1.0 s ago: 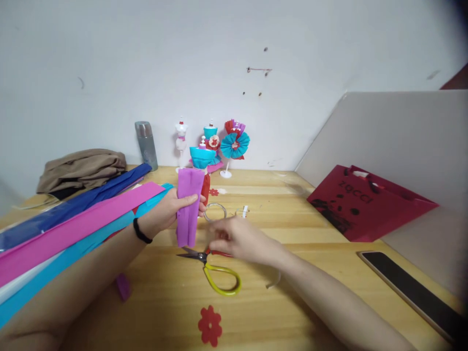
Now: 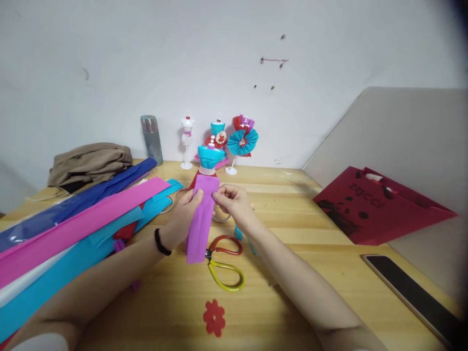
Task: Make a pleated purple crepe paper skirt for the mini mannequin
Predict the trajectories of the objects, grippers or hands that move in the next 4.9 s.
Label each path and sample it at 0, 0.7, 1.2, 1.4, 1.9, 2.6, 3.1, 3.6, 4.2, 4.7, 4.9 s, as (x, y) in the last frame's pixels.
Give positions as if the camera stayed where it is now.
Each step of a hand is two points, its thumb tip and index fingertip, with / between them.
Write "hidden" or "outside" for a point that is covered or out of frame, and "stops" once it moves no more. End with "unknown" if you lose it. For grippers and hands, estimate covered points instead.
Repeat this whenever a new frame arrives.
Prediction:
long folded purple crepe paper strip: (201, 217) (202, 211) (202, 209) (203, 206) (204, 207) (207, 209) (207, 210) (206, 210) (206, 209) (205, 211) (205, 206)
left hand: (208, 187)/(210, 199) (208, 192)/(203, 199) (207, 191)/(201, 194) (205, 191)/(199, 193) (205, 192)/(201, 195) (209, 194)/(202, 197) (209, 194)/(202, 197) stops

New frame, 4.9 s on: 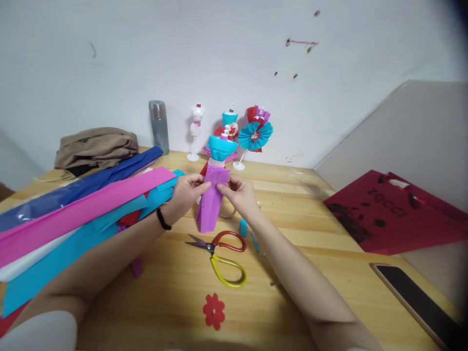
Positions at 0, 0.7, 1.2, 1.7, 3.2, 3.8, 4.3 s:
long folded purple crepe paper strip: (211, 199) (211, 201) (211, 201) (214, 209) (206, 217) (209, 213) (210, 219)
left hand: (214, 185)/(209, 186) (217, 186)/(210, 190) (217, 187)/(211, 190) (219, 188)/(215, 191) (221, 189)/(216, 198) (224, 194)/(221, 200) unknown
right hand: (217, 185)/(222, 190) (215, 185)/(222, 190) (216, 186)/(222, 189) (216, 189)/(220, 184) (223, 194)/(213, 194) (216, 193)/(221, 195) (215, 197)/(219, 198)

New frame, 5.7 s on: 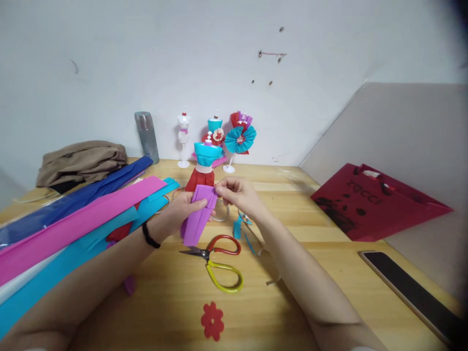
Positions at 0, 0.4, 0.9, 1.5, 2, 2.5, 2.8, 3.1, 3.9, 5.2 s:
scissors with red and yellow handles: (214, 258) (212, 261) (218, 255) (248, 228) (251, 224) (245, 224) (244, 223) (246, 223) (241, 228) (237, 231)
long folded purple crepe paper strip: (198, 214) (196, 213) (196, 213) (190, 211) (193, 218) (195, 218) (198, 221) (198, 221) (192, 222) (189, 223)
left hand: (212, 201)/(212, 204) (209, 196)/(210, 198) (209, 197)/(209, 198) (193, 188)/(205, 199) (199, 193)/(212, 206) (200, 194)/(212, 207) (204, 200)/(212, 208) (205, 204)/(212, 212) (203, 208)/(207, 213) (207, 218)/(206, 221)
right hand: (213, 192)/(219, 197) (226, 256)/(224, 248) (228, 250)/(217, 246) (271, 234)/(232, 230) (256, 213)/(227, 224) (252, 215)/(230, 229) (254, 212)/(228, 230) (253, 211)/(226, 231) (237, 220)/(228, 231) (234, 227)/(227, 237)

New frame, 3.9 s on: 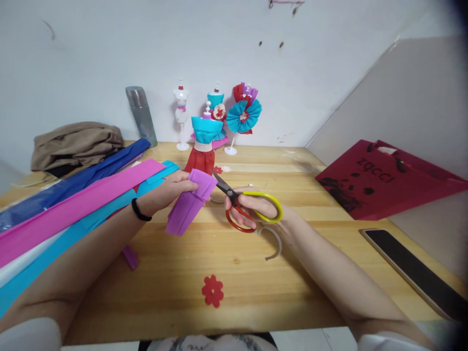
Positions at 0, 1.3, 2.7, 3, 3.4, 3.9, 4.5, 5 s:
long folded purple crepe paper strip: (191, 202) (188, 202) (192, 211) (195, 209) (195, 207) (196, 210) (201, 205) (205, 210)
left hand: (202, 187)/(206, 192) (206, 197)/(205, 200) (211, 206)/(211, 209) (212, 205)/(213, 207) (208, 189)/(212, 192) (206, 185)/(214, 191) (211, 197)/(207, 194) (216, 203)/(213, 200)
right hand: (238, 197)/(228, 209) (235, 206)/(227, 215) (238, 206)/(230, 217) (261, 208)/(236, 218) (257, 210)/(239, 217) (252, 207)/(237, 216) (251, 208)/(239, 218) (246, 211)/(236, 219)

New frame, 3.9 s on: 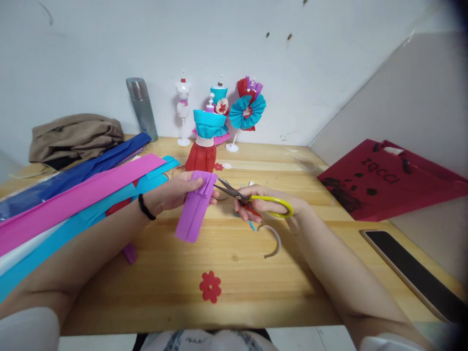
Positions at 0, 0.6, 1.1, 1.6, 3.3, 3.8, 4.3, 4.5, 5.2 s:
scissors with red and yellow handles: (249, 202) (250, 202) (249, 205) (246, 206) (218, 232) stops
long folded purple crepe paper strip: (196, 206) (202, 201) (205, 205) (206, 212) (196, 205) (196, 219) (159, 200) (139, 192) (131, 203)
small folded purple crepe paper piece: hidden hidden hidden hidden hidden hidden (215, 208) (212, 222) (222, 226)
left hand: (206, 180)/(215, 188) (211, 193)/(208, 190) (216, 200)/(214, 196) (218, 206)/(217, 202) (213, 189)/(208, 189) (217, 203)/(217, 201) (165, 196)/(177, 204) (147, 192)/(145, 195) (198, 207)/(198, 212)
right hand: (253, 204)/(237, 213) (253, 205)/(239, 215) (247, 208)/(236, 216) (248, 210)/(234, 218) (219, 232)/(215, 227) (212, 202)/(219, 214) (209, 215)/(219, 219) (209, 231)/(221, 229) (223, 233)/(231, 228)

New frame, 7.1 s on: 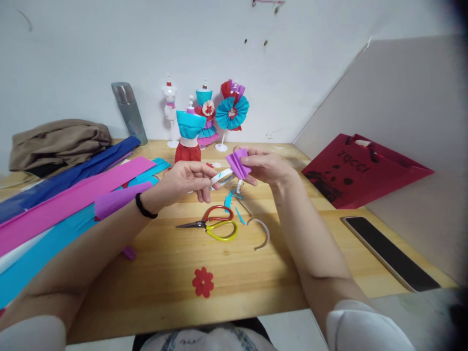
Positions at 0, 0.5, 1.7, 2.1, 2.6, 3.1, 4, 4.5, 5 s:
small folded purple crepe paper piece: (238, 164) (237, 167) (241, 168) (239, 166) (243, 164) (256, 161) (261, 157) stops
thin white tape roll: (222, 177) (219, 177) (221, 180) (218, 178) (222, 175) (231, 174) (239, 168) stops
right hand: (239, 161)/(240, 164) (234, 166)/(238, 169) (236, 167)/(241, 171) (236, 166)/(237, 168) (237, 162)/(241, 164) (253, 161)/(253, 163) (256, 158)/(256, 158) stops

